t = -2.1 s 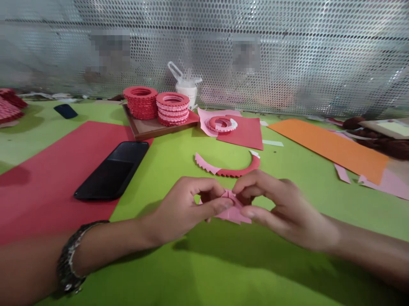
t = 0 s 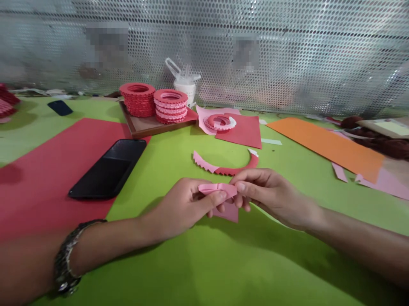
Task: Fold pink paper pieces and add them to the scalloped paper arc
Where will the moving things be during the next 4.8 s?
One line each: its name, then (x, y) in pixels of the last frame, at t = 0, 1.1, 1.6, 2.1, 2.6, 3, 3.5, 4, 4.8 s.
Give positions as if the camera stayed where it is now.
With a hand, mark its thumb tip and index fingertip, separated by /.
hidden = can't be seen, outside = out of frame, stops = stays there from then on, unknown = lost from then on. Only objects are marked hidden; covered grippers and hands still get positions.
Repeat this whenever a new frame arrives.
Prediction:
folded pink paper piece: (218, 190) (220, 189) (219, 187) (220, 188) (218, 190) (219, 190) (226, 196) (223, 194) (221, 195)
left hand: (229, 194)/(228, 212) (229, 191)/(225, 213) (226, 189)/(227, 207) (229, 189)/(227, 196) (232, 195)/(225, 203) (233, 197)/(221, 204) (227, 203)/(223, 216) (225, 190)/(221, 200) (227, 193)/(221, 206)
right hand: (234, 186)/(228, 191) (232, 191)/(235, 196) (237, 190)/(232, 195) (234, 189)/(234, 193) (240, 212)/(232, 210) (247, 210)/(238, 213) (231, 197)/(237, 204) (236, 205)/(231, 193) (236, 209)/(234, 205)

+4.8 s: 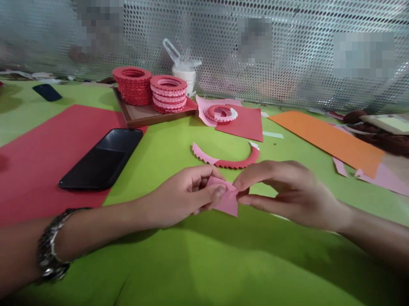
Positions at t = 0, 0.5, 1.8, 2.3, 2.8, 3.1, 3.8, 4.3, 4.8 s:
folded pink paper piece: (223, 189) (226, 196) (226, 191) (233, 191) (231, 185) (232, 183) (231, 190) (228, 186) (229, 194)
left hand: (229, 186)/(222, 199) (235, 197)/(233, 209) (231, 191)/(242, 204) (232, 189)/(255, 210) (226, 183)/(230, 193) (228, 183)/(233, 193) (231, 187)/(239, 205) (226, 187)/(230, 197) (228, 192)/(224, 210)
right hand: (238, 203)/(237, 199) (239, 197)/(238, 206) (236, 207)/(235, 209) (230, 200)/(231, 189) (231, 191)/(229, 185) (236, 182)/(239, 185) (241, 200)/(238, 206) (232, 189)/(232, 194) (226, 204)/(229, 199)

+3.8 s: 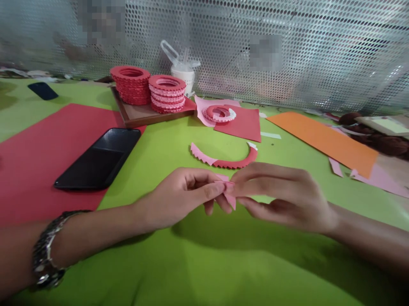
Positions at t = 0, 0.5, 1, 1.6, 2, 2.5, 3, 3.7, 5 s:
folded pink paper piece: (228, 190) (225, 186) (227, 193) (226, 204) (226, 195) (230, 187) (225, 187) (224, 190) (215, 189)
left hand: (228, 187)/(236, 204) (223, 186)/(227, 197) (225, 192)/(221, 210) (234, 202)/(206, 221) (220, 189)/(219, 210) (223, 194)/(234, 190) (224, 193)/(228, 198) (224, 190)/(222, 202) (229, 196)/(224, 196)
right hand: (238, 200)/(235, 205) (230, 188)/(229, 193) (224, 204)/(227, 198) (219, 209)/(225, 212) (225, 201)/(230, 204) (235, 194)/(236, 193) (239, 194)/(244, 201) (228, 193)/(238, 199) (222, 205)/(228, 214)

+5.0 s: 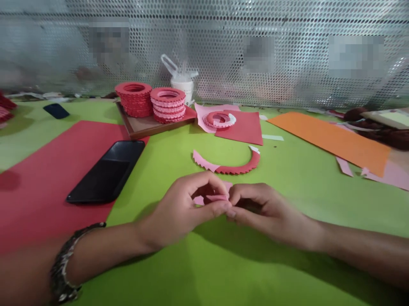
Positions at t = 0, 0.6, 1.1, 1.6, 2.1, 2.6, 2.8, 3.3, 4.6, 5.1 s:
folded pink paper piece: (217, 197) (204, 179) (204, 170) (213, 174) (214, 177) (217, 174) (217, 172) (215, 175) (226, 196) (227, 204)
pink and red scalloped paper arc: (227, 170) (255, 158) (231, 147) (254, 175) (252, 172) (258, 169) (256, 170) (250, 174) (243, 193) (248, 180)
left hand: (232, 204)/(227, 204) (218, 188)/(219, 176) (201, 170)/(211, 154) (211, 178)/(228, 171) (211, 168)/(219, 191) (214, 172)/(223, 170) (212, 169)/(223, 175) (216, 177)/(231, 185) (226, 199)/(239, 177) (228, 206)/(244, 181)
right hand: (225, 213)/(232, 222) (197, 160)/(203, 157) (231, 152)/(229, 151) (247, 181)/(245, 183) (247, 175)/(239, 174) (249, 172)/(237, 168) (250, 171)/(239, 170) (251, 174)/(246, 178) (264, 187)/(244, 192) unknown

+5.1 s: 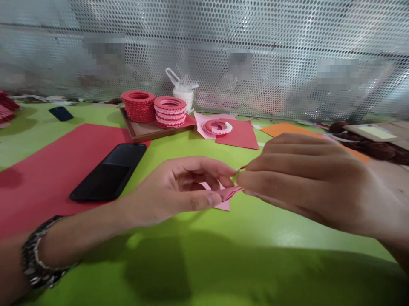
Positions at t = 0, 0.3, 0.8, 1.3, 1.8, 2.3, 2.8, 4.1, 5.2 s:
folded pink paper piece: (224, 195) (224, 192) (223, 183) (223, 183) (224, 186) (222, 182) (218, 179) (211, 174) (209, 174)
pink and red scalloped paper arc: (241, 173) (244, 167) (245, 162) (248, 158) (245, 150) (247, 147) (227, 180) (235, 179) (236, 176)
left hand: (225, 197)/(238, 175) (223, 193)/(235, 174) (222, 184)/(228, 170) (222, 181)/(227, 169) (223, 186)/(230, 172) (223, 182)/(227, 168) (219, 176)/(221, 167) (220, 172)/(215, 173) (220, 176)/(222, 171)

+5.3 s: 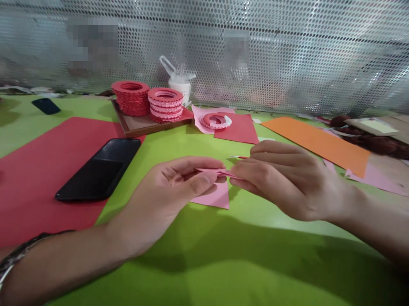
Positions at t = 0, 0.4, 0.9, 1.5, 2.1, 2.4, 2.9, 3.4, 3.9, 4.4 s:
folded pink paper piece: (208, 173) (210, 171) (200, 186) (209, 179) (210, 180) (214, 179) (214, 185) (205, 184) (208, 186) (211, 196)
pink and red scalloped paper arc: (235, 176) (232, 176) (238, 176) (221, 160) (220, 165) (224, 162) (223, 170) (240, 185) (231, 184) (229, 191)
left hand: (220, 172)/(222, 165) (217, 173)/(217, 152) (205, 171)/(208, 183) (211, 179)/(227, 173) (216, 183)/(228, 174) (213, 181)/(212, 194) (214, 186)/(204, 206) (209, 186)/(201, 197) (200, 187)/(197, 196) (210, 197)/(203, 208)
right hand: (242, 172)/(246, 185) (242, 171)/(239, 182) (240, 172)/(242, 187) (221, 185)/(218, 181) (221, 182)/(220, 185) (222, 182)/(224, 183) (225, 184)/(226, 190) (230, 184)/(230, 182) (236, 181)/(229, 184) (239, 181)/(230, 192)

